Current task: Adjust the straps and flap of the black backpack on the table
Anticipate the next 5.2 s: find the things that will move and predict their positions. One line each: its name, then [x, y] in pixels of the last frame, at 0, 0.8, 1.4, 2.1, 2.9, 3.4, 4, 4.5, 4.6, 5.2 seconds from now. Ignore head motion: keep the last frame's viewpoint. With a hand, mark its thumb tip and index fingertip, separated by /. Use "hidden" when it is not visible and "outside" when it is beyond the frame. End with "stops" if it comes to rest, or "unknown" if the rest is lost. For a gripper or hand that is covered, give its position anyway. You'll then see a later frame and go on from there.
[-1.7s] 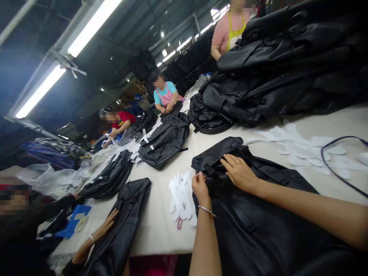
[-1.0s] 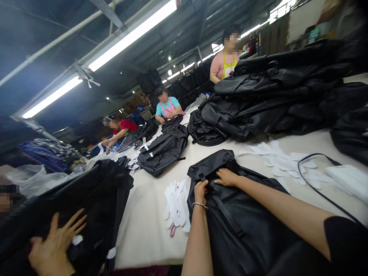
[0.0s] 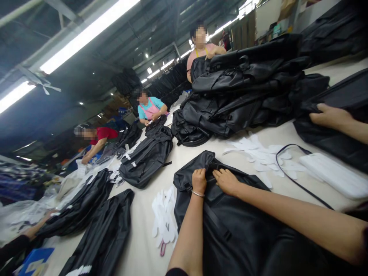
black backpack with buckled flap: [230, 222] [233, 222] [237, 221] [238, 221] [239, 221] [235, 217] [239, 222] [237, 220] [238, 222] [235, 227]
left hand: [205, 173]/[208, 169] [218, 158]/[216, 164] [224, 165]/[219, 166] [229, 164]/[225, 166] [222, 165]/[225, 166] [229, 167]/[227, 170] [233, 170]/[223, 171] [230, 171]/[222, 170] [230, 171]/[222, 170] [190, 189]/[190, 192]
right hand: [216, 182]/[216, 179] [235, 187]/[237, 184] [242, 189]/[246, 197] [249, 199]/[247, 201] [253, 198]/[253, 205] [248, 196]/[251, 204] [264, 208]/[270, 220] [266, 217]/[273, 226] [267, 216]/[274, 228] [236, 234]/[239, 228]

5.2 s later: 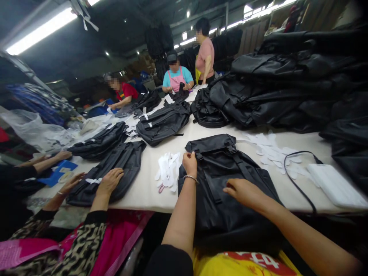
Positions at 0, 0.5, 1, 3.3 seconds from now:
right hand: [226, 189]/[229, 188] [209, 183]/[209, 185] [207, 187]/[205, 189] [234, 169]/[234, 159]

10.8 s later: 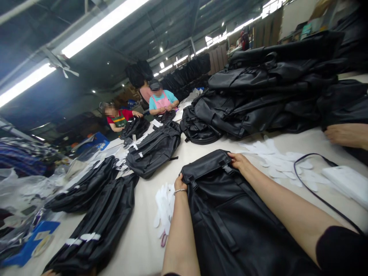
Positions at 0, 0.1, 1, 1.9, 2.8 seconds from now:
black backpack with buckled flap: [233, 219] [235, 220] [240, 227] [245, 230] [249, 237]
left hand: [183, 173]/[184, 172] [183, 173]/[183, 173] [206, 231]/[199, 217] outside outside
right hand: [226, 153]/[225, 154] [228, 155]/[227, 155] [208, 187]/[206, 181] outside/[303, 272] outside

